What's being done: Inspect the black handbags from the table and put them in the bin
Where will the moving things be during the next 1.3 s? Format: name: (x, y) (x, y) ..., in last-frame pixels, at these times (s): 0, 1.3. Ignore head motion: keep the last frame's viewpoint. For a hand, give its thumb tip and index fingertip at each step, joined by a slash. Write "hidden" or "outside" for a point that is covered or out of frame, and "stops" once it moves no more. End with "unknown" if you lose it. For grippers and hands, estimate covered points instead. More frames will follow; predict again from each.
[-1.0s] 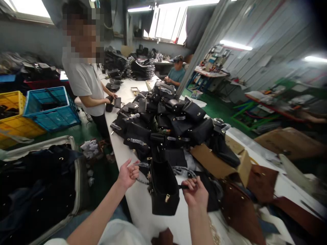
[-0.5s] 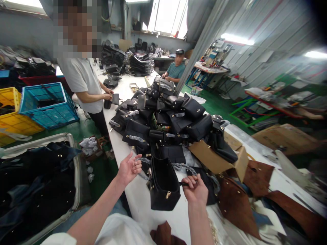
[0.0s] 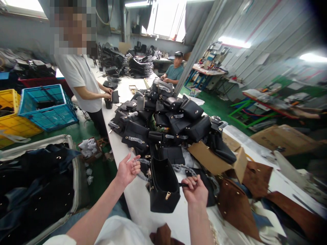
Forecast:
small black handbag with wrapped handles: (164, 185) (154, 182)
right hand: (196, 174)/(197, 181) (187, 176)/(187, 184)

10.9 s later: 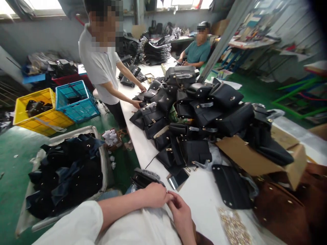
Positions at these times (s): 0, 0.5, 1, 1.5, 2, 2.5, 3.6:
small black handbag with wrapped handles: (147, 181) (146, 181) (153, 184) (152, 181) (152, 179) (153, 178) (159, 178)
left hand: (171, 198)/(166, 199) (164, 197)/(161, 197) (140, 176)/(137, 179) (140, 169)/(138, 174) (145, 170)/(143, 174) (145, 169)/(143, 173) (149, 163)/(149, 167)
right hand: (167, 199)/(167, 193) (169, 195)/(168, 194) (177, 196)/(176, 196) (176, 195)/(175, 196) (161, 187)/(159, 181) (163, 183)/(161, 185) (164, 188)/(172, 172)

